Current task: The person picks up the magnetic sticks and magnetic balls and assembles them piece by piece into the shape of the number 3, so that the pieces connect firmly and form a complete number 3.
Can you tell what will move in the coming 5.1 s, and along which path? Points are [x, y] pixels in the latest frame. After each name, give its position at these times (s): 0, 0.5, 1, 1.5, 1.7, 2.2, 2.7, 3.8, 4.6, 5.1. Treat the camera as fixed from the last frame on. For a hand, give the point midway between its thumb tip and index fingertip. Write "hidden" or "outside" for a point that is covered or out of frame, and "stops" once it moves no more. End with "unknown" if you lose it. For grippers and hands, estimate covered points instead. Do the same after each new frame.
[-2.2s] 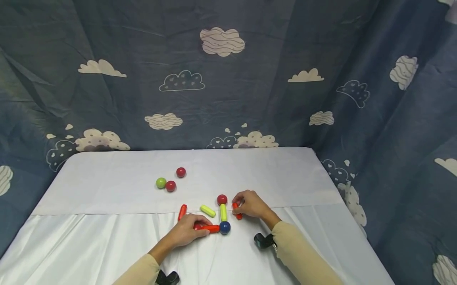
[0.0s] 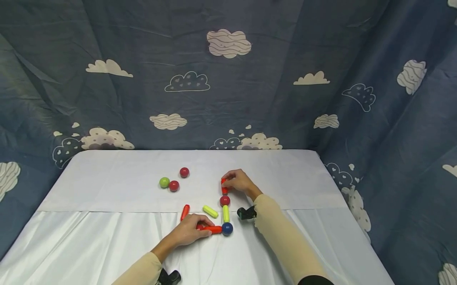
red magnetic ball: [184, 172] [184, 172] [184, 172] [184, 172] [184, 172] [184, 172] [184, 172] [199, 170] [214, 169] [217, 171]
right hand: [229, 182] [228, 185] [227, 183] [217, 175] [208, 173] [193, 173] [188, 173] [204, 169] [217, 169] [221, 168]

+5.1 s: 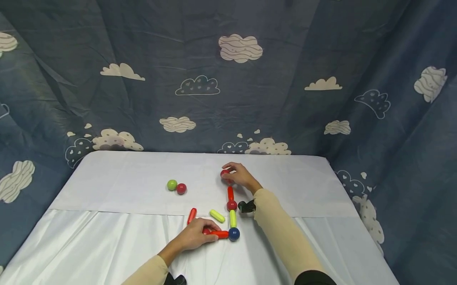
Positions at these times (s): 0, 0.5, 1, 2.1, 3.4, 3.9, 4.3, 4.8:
red magnetic ball: [225, 175] [230, 177] [230, 180] stops
left hand: [226, 233] [226, 233] [226, 234] [226, 233] [226, 234] [226, 233] [217, 219] [207, 218]
right hand: [229, 172] [234, 176] [234, 178] [234, 181] [237, 190] stops

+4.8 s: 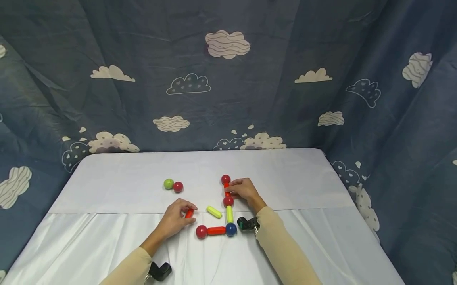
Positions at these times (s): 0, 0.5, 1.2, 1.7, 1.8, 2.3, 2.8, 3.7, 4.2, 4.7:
red magnetic stick: [189, 215] [192, 213] [192, 213] [192, 204] [192, 203] [198, 195] [203, 185] [213, 182] stops
left hand: [203, 214] [200, 213] [202, 211] [202, 203] [202, 202] [208, 195] [214, 185] [223, 182] [225, 181] [212, 181]

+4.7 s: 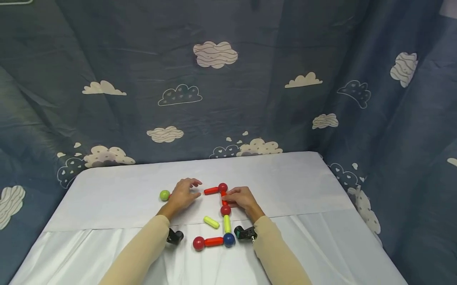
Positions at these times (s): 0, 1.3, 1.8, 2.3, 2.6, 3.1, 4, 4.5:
red magnetic ball: hidden [175, 197] [178, 192] [189, 188] [194, 189] [196, 190] stops
left hand: [208, 189] [185, 199] [189, 194] [201, 190] [205, 190] [206, 190] [211, 193] [211, 191]

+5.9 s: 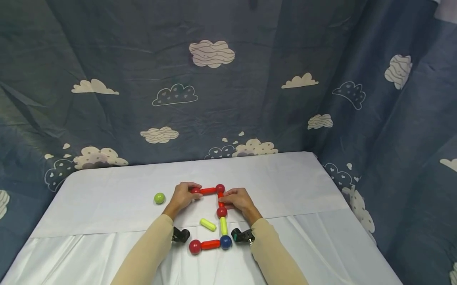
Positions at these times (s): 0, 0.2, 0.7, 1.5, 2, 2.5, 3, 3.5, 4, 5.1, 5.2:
yellow magnetic stick: [208, 225] [208, 225] [208, 225] [208, 225] [208, 223] [205, 218] [205, 212] stops
left hand: [209, 190] [208, 190] [206, 189] [215, 215] [214, 221] [212, 217] [212, 213] [215, 213] [213, 212] [171, 188] [171, 188]

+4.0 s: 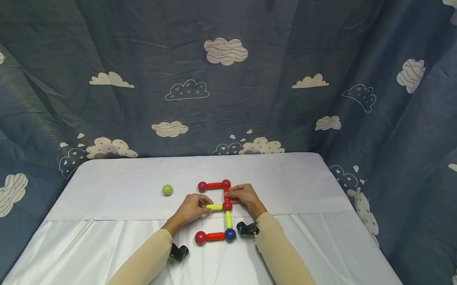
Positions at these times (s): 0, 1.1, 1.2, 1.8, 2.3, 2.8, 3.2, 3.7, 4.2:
green magnetic ball: [167, 190] [167, 190] [167, 189] [168, 190] [174, 191] [182, 199] [190, 205] [197, 209] [200, 209]
left hand: [219, 207] [179, 182] [179, 182] [177, 187] [184, 188] [193, 198] [200, 204] [208, 209] [210, 209]

